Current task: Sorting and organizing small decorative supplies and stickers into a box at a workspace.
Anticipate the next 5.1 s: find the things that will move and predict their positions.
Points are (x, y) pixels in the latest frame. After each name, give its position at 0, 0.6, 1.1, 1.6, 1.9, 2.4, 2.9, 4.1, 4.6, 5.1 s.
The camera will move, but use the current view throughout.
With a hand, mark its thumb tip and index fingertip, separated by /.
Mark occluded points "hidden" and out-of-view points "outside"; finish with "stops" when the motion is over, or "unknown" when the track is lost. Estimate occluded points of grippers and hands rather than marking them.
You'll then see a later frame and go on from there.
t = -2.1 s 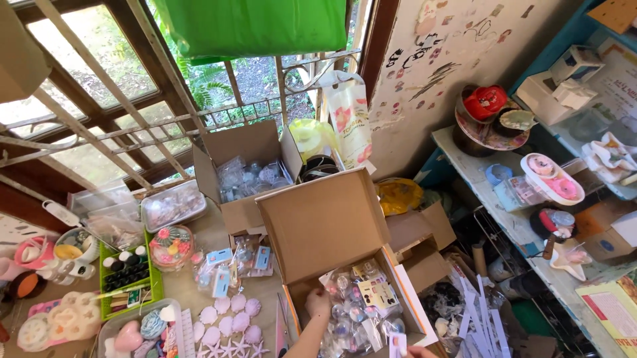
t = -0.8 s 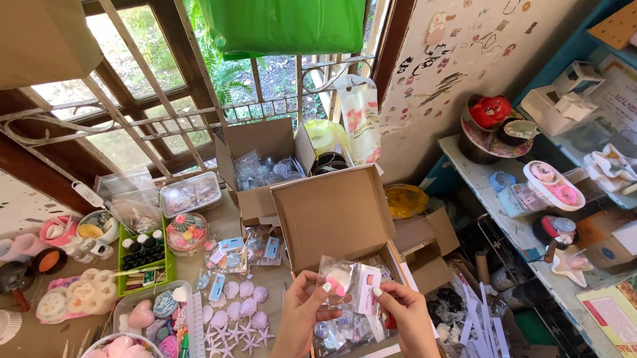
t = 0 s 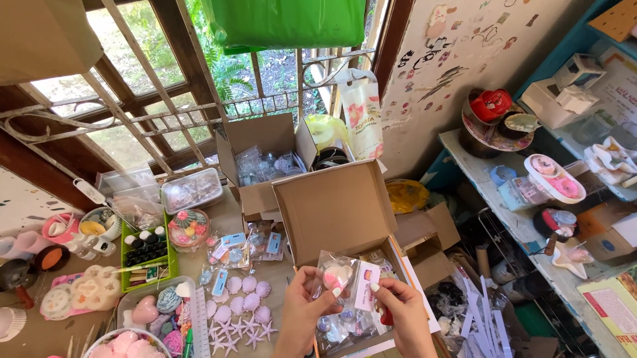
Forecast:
clear packet with pink and white ornament: (337, 278) (332, 276) (323, 271) (333, 278) (330, 278) (290, 277) (268, 260) stops
pale pink label card: (367, 285) (363, 284) (351, 281) (362, 286) (358, 287) (297, 285) (277, 273) stops
small red stapler: (386, 316) (377, 317) (378, 296) (366, 300) (361, 300) (376, 306) (401, 313) hidden hidden (419, 316)
left hand: (336, 289)/(327, 276) (352, 303)/(353, 293) (342, 297)/(341, 286) (345, 306)/(344, 297) (342, 307)/(339, 292) (290, 299)/(285, 281) (254, 284)/(243, 281) (248, 312)/(245, 305) (295, 301)/(293, 292) (334, 271)/(332, 272)
right hand: (376, 289)/(374, 288) (372, 289)/(371, 285) (376, 307)/(375, 277) (362, 304)/(355, 291) (357, 306)/(353, 296) (373, 312)/(374, 299) (405, 306)/(400, 295) (383, 292)/(391, 286) (390, 278)/(394, 279) (415, 307)/(421, 305)

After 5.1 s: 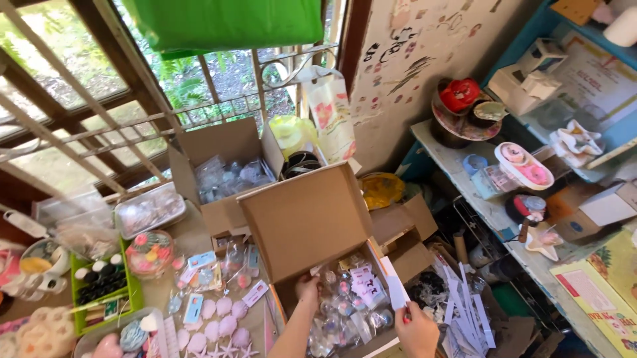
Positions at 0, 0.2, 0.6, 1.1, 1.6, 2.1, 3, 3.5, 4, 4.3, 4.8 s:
small red stapler: (406, 314) (400, 311) (396, 314) (391, 319) (383, 314) (371, 307) (365, 330) (381, 343) (383, 340) (379, 337) (381, 329)
pale pink label card: (365, 283) (365, 283) (365, 283) (365, 274) (343, 256) (342, 279) (319, 342) (324, 343) (327, 341) stops
left hand: (318, 274)/(317, 275) (317, 276)/(316, 274) (331, 315)/(330, 310) (362, 284)/(348, 265) (332, 262)/(332, 261) (333, 288)/(331, 283) (319, 332)/(305, 298) (326, 332)/(322, 321) (328, 332)/(325, 325) (322, 324)/(320, 318) (318, 314)/(315, 313)
right hand: (402, 306)/(407, 303) (396, 305)/(400, 300) (376, 296)/(381, 295) (389, 312)/(394, 313) (373, 299)/(375, 296) (353, 293)/(357, 273) (333, 339)/(331, 306) (343, 336)/(343, 318) (344, 332)/(346, 324) (342, 329)/(343, 321) (343, 324)/(347, 316)

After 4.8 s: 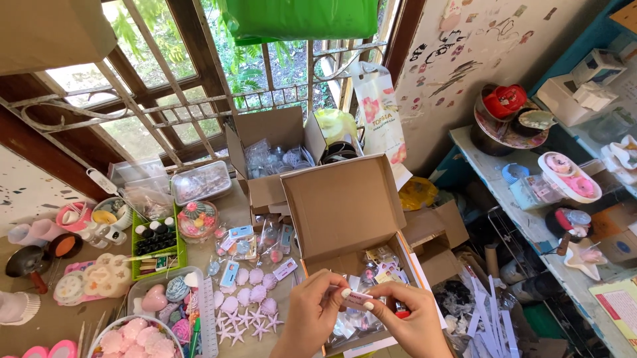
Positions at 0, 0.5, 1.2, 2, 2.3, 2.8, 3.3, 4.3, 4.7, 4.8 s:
small red stapler: (402, 313) (405, 306) (413, 318) (419, 326) (414, 307) (403, 304) (396, 300) (401, 291) stops
pale pink label card: (358, 299) (356, 294) (401, 270) (403, 291) (395, 276) (381, 275) (371, 274) (373, 283) (377, 271) (375, 272)
clear packet with round pink ornament: hidden hidden hidden (348, 271) (351, 269) (343, 268) (342, 270) (375, 265) (346, 259) (345, 261)
left hand: (345, 288)/(342, 288) (338, 275)/(342, 280) (345, 255)/(341, 253) (346, 268)/(340, 263) (355, 275)/(348, 254) (349, 270)/(338, 250) (349, 272)/(337, 250) (378, 294)/(369, 266) (361, 283)/(366, 278) (364, 284)/(368, 277)
right hand: (367, 303)/(370, 298) (370, 299)/(378, 303) (404, 277)/(405, 273) (409, 296)/(407, 296) (404, 279)/(399, 277) (394, 275)/(389, 273) (379, 275)/(377, 275) (385, 274)/(385, 273) stops

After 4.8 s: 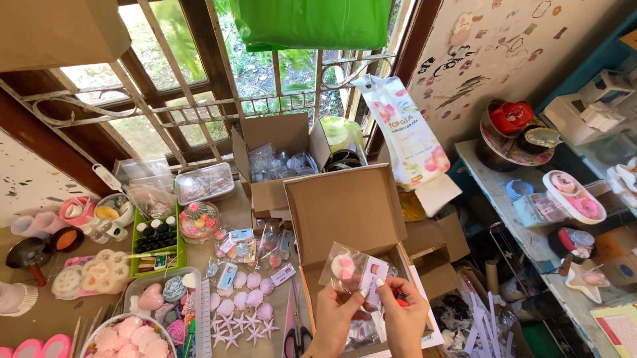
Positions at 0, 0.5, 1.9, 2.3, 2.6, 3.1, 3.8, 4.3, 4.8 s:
small red stapler: (401, 302) (394, 289) (355, 296) (418, 322) (407, 324) (391, 328) (369, 333) (377, 323) (377, 316)
pale pink label card: (373, 279) (359, 277) (343, 287) (268, 271) (215, 260) stops
clear packet with round pink ornament: (344, 266) (327, 266) (322, 277) (234, 252) (201, 257) stops
clear packet with blue ornament and white header: hidden hidden hidden hidden hidden hidden (345, 308) (352, 301) (319, 275)
left hand: (362, 292)/(366, 284) (350, 291)/(350, 280) (330, 301)/(327, 293) (247, 262)/(241, 259) (246, 281)/(237, 280) (235, 308)/(230, 304) (263, 303)/(262, 295) (336, 309)/(335, 298) (315, 297)/(310, 292)
right hand: (382, 284)/(382, 284) (390, 299)/(389, 267) (363, 301)/(358, 294) (430, 319)/(420, 309) (401, 319)/(399, 320) (346, 339)/(352, 327) (351, 318)/(347, 316) (371, 296)/(366, 300) (350, 325)/(345, 302)

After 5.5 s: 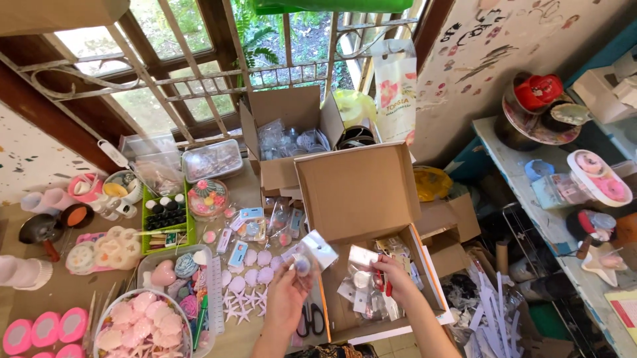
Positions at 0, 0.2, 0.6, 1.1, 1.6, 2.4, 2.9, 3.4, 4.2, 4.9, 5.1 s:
clear packet with blue ornament and white header: (307, 259) (295, 273) (302, 279) (307, 271) (299, 275) (298, 279) (298, 279) (306, 279) (312, 269) (315, 272) (319, 274)
clear packet with small trinket and white header: (364, 268) (385, 279) (368, 265) hidden hidden hidden hidden hidden hidden hidden hidden
clear packet with pale pink trinket: hidden hidden hidden hidden hidden hidden (356, 287) (365, 264) (362, 273) (357, 283) (360, 275)
left hand: (292, 269)/(296, 262) (295, 272)/(307, 266) (300, 273)/(310, 277) (291, 278)/(299, 277) (288, 285)/(294, 283) (288, 289)/(292, 287) (288, 290)/(293, 288) (295, 289)/(301, 287) (306, 284)/(302, 278) (306, 284)/(305, 278) (311, 284)/(308, 281)
right hand: (374, 263)/(373, 264) (379, 267)/(375, 260) (381, 262)/(381, 265) (378, 255)/(379, 247) (352, 298)/(351, 286) (371, 252)/(370, 247) (362, 285)/(360, 282) (381, 273)/(378, 274) (378, 269)/(376, 269) (363, 282)/(362, 282) (371, 278)/(369, 276)

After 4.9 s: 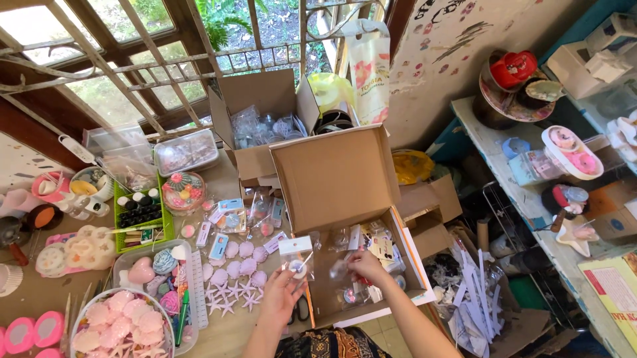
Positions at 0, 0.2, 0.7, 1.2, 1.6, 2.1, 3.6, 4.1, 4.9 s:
clear packet with blue ornament and white header: (297, 260) (301, 261) (317, 278) (334, 294) (334, 294) hidden hidden hidden hidden
pale yellow printed card: (381, 251) (381, 251) (375, 245) (370, 246) (365, 247) (356, 249) (351, 256) (347, 261) (349, 271)
left hand: (291, 272)/(289, 266) (295, 272)/(293, 269) (325, 287)/(327, 280) (328, 282)/(329, 270) (292, 263)/(295, 257) (314, 256)/(331, 264) (347, 275)/(333, 225) (337, 277)/(324, 225) (348, 275)/(344, 267)
right hand: (349, 266)/(348, 266) (357, 261)/(355, 260) (380, 259)/(384, 248) (386, 254)/(391, 258) (385, 255)/(388, 254) (375, 264)/(374, 259) (359, 276)/(360, 245) (351, 287)/(356, 250) (360, 280)/(362, 266)

